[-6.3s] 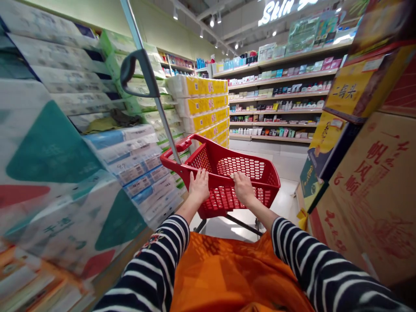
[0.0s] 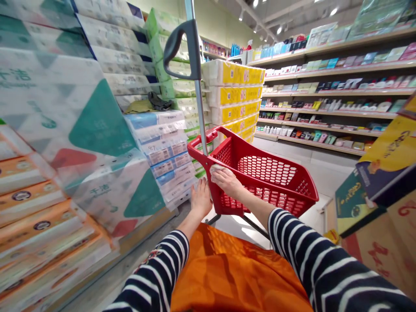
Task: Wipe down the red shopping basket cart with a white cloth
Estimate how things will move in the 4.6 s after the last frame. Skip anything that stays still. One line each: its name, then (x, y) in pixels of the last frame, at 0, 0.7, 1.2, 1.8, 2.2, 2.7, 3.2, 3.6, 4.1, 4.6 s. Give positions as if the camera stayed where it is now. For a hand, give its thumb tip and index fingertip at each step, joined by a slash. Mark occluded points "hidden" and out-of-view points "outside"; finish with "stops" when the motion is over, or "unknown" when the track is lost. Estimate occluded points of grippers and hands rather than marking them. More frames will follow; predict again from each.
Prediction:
red shopping basket cart: (254, 176) (252, 175) (250, 173) (248, 174) (247, 172) (244, 172) (242, 169) (243, 168) (241, 170) (247, 174)
white cloth: (215, 172) (231, 193) (233, 196) (242, 185) (256, 180) (260, 186) (273, 194) (278, 206) (279, 212) (286, 216)
left hand: (208, 197)/(208, 180) (219, 206)/(221, 187) (241, 200)/(239, 196) (231, 208)/(233, 197) (234, 204)/(236, 190) (241, 208)/(243, 193) (252, 210)/(256, 195) (251, 210)/(256, 195) (253, 211)/(259, 195) (256, 213)/(261, 198)
right hand: (216, 180)/(210, 178) (232, 202)/(225, 199) (239, 203)/(231, 193) (247, 195)/(236, 190) (261, 191)/(251, 184) (265, 196)/(256, 188) (276, 201)/(270, 192) (277, 213)/(274, 203) (280, 220)/(276, 207) (288, 224)/(284, 209)

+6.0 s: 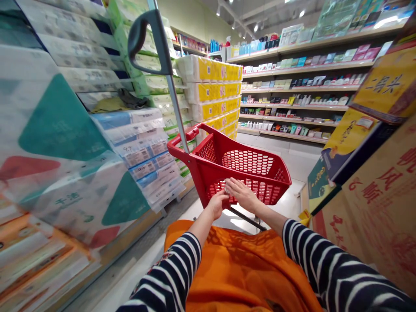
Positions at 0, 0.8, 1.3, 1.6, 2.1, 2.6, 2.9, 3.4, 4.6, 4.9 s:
red shopping basket cart: (231, 168) (231, 169) (232, 172) (233, 170) (229, 169) (230, 169) (229, 169) (228, 169) (224, 164) (221, 167)
white cloth: (228, 188) (219, 180) (201, 170) (196, 178) (202, 153) (248, 170) (238, 170) (271, 173) (243, 163) (258, 167)
left hand: (230, 196)/(230, 190) (205, 196)/(205, 180) (198, 197)/(196, 182) (196, 198)/(194, 182) (193, 178)/(193, 161) (196, 170)/(200, 156) (203, 173)/(209, 160) (203, 174)/(208, 160) (209, 173)/(210, 156) (200, 173)/(203, 158)
right hand: (234, 192)/(224, 186) (220, 189)/(214, 186) (204, 178)/(197, 174) (200, 185)/(193, 183) (204, 162)/(199, 154) (251, 176)/(245, 169) (240, 176)/(234, 168) (270, 178)/(265, 171) (244, 170)/(237, 164) (260, 173)/(253, 167)

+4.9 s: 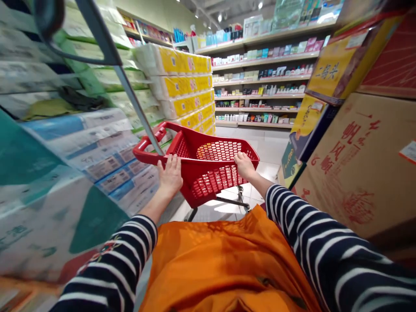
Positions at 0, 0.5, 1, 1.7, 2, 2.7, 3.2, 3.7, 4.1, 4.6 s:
red shopping basket cart: (200, 163) (206, 164) (212, 162) (216, 161) (219, 158) (220, 162) (217, 163) (219, 163) (221, 161) (220, 158)
white cloth: (237, 158) (219, 160) (206, 155) (206, 152) (198, 151) (176, 75) (157, 92) (179, 127) (185, 123) (192, 125)
left hand: (179, 174)/(180, 157) (185, 178)/(184, 159) (180, 169)/(178, 154) (182, 165)/(185, 151) (188, 165)/(187, 149) (188, 166)/(187, 151) (187, 168)/(183, 149) (184, 169)/(181, 147) stops
right hand: (239, 163)/(232, 158) (225, 167)/(216, 158) (210, 163)/(200, 155) (210, 160)/(200, 151) (201, 161)/(193, 150) (183, 92)/(168, 87) (170, 107)/(153, 101) (186, 138)/(176, 135) (191, 135)/(180, 129) (199, 134)/(186, 129)

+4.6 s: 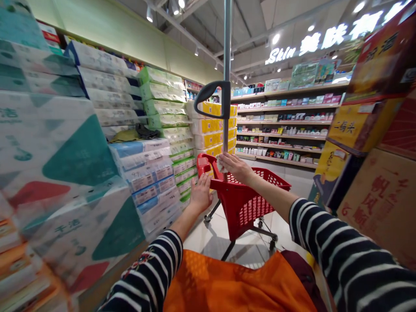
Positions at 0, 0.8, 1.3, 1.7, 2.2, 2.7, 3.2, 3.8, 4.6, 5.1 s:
white cloth: (222, 159) (221, 182) (247, 182) (237, 182) (255, 188) (264, 182) (262, 182) (264, 175) (225, 171) (218, 172)
left hand: (210, 193)/(210, 176) (212, 183)/(212, 178) (231, 189)/(233, 177) (232, 186)/(234, 176) (218, 187)/(221, 171) (230, 190)/(230, 173) (228, 192)/(230, 175) (228, 195)/(231, 176) (217, 193)/(219, 176) (211, 187)/(208, 170)
right hand: (227, 167)/(217, 162) (224, 186)/(217, 179) (251, 184)/(243, 179) (237, 181)/(235, 179) (254, 189)/(248, 184) (264, 183)/(259, 180) (262, 185)/(259, 174) (263, 177)/(257, 172) (226, 178)/(221, 173) (216, 178)/(212, 174)

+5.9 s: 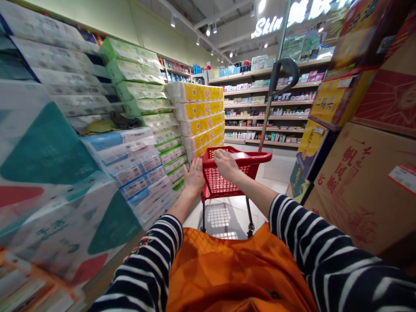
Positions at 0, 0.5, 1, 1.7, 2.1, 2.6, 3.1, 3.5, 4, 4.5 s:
red shopping basket cart: (231, 172) (227, 171) (227, 172) (226, 170) (224, 171) (229, 172) (231, 172) (233, 173) (226, 169) (222, 171)
white cloth: (215, 155) (223, 155) (237, 154) (245, 154) (255, 151) (241, 155) (231, 154) (226, 155) (242, 153) (238, 161)
left hand: (202, 173)/(202, 159) (215, 173)/(218, 159) (219, 172)/(220, 158) (219, 174)/(221, 158) (205, 175)/(205, 159) (206, 178)/(205, 161) (210, 176)/(210, 161) (215, 178)/(213, 162) (231, 180)/(226, 163) (237, 182)/(234, 165)
right hand: (218, 161)/(213, 158) (227, 160)/(221, 154) (239, 158)/(232, 153) (247, 157)/(241, 154) (254, 154)/(249, 152) (241, 154)/(236, 152) (231, 158)/(226, 154) (228, 162)/(221, 158) (244, 157)/(237, 155) (240, 162)/(234, 163)

